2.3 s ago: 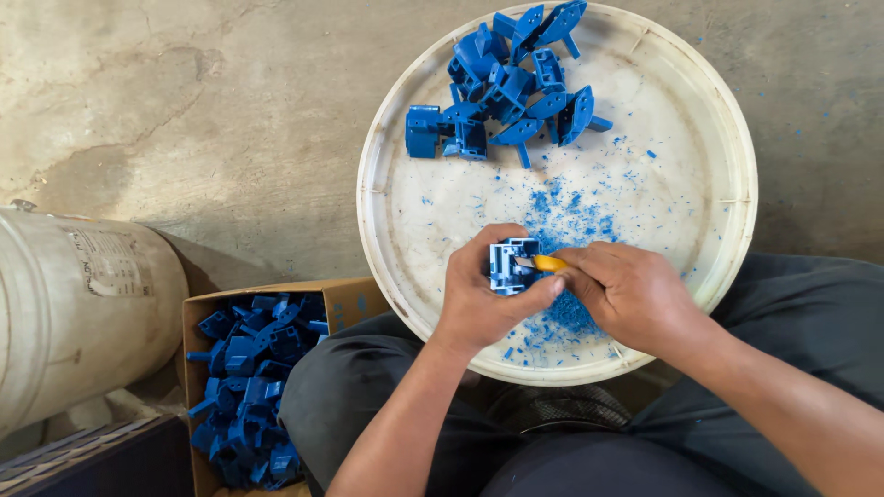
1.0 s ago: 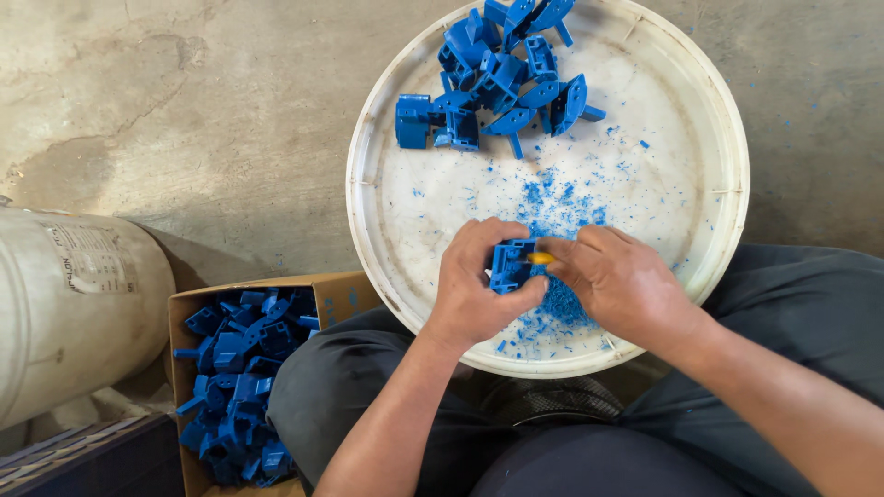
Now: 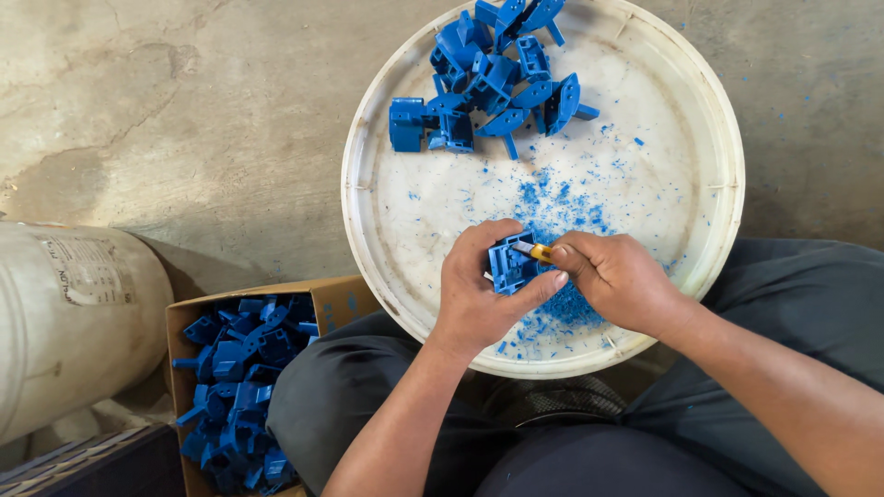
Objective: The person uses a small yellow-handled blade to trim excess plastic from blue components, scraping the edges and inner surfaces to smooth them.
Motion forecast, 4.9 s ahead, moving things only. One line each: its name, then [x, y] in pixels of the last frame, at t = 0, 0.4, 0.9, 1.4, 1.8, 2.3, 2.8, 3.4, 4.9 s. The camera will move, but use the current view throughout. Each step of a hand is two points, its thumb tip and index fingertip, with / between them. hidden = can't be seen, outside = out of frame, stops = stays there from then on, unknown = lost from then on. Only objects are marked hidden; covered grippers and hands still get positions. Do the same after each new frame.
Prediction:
right hand: [554, 256]/[554, 261] [552, 258]/[552, 263] [552, 267]/[543, 263] [558, 266]/[545, 245] [556, 271]/[539, 242] [555, 273]/[538, 249] [556, 278]/[537, 256] [558, 277]/[535, 249] [556, 278]/[536, 247]

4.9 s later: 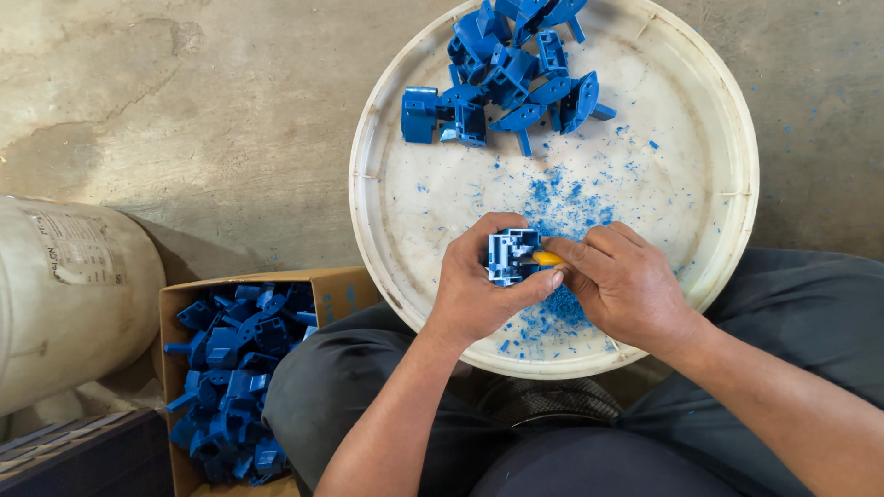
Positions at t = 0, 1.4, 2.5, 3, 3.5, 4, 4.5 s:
left hand: [557, 280]/[532, 232] [554, 284]/[529, 234] [542, 299]/[537, 243] [549, 292]/[535, 238] [548, 298]/[536, 241] [545, 300]/[540, 246] [541, 303]/[535, 248]
right hand: [567, 275]/[548, 243] [562, 273]/[550, 260] [559, 283]/[557, 256] [561, 280]/[554, 252] [562, 272]/[557, 257] [560, 282]/[558, 269] [560, 282]/[556, 269]

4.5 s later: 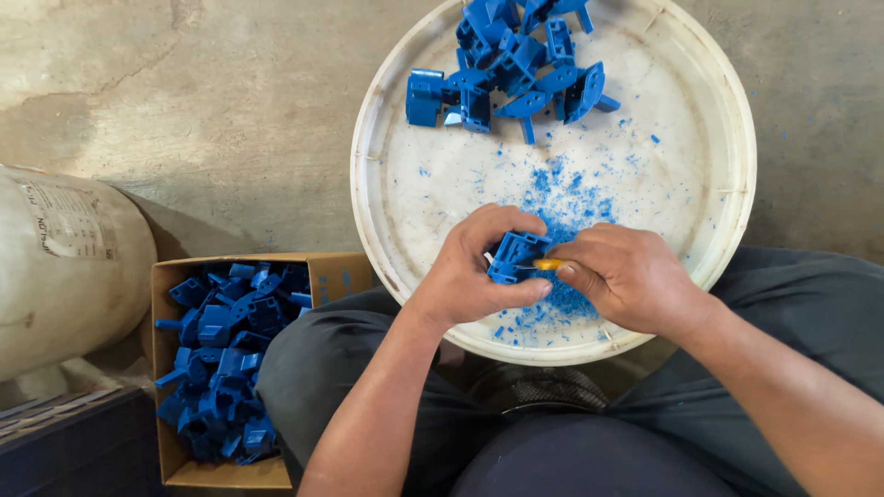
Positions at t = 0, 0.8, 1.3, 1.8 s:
blue plastic component: [515, 257] [510, 242] [596, 196] [588, 198]
yellow-handled utility knife: [548, 264] [565, 259] [640, 199] [627, 197]
left hand: [541, 291]/[538, 236] [517, 234]/[503, 213] [601, 243]/[600, 203] [567, 204]/[581, 168]
right hand: [559, 273]/[556, 261] [547, 288]/[537, 224] [600, 217]/[598, 185] [589, 215]/[592, 184]

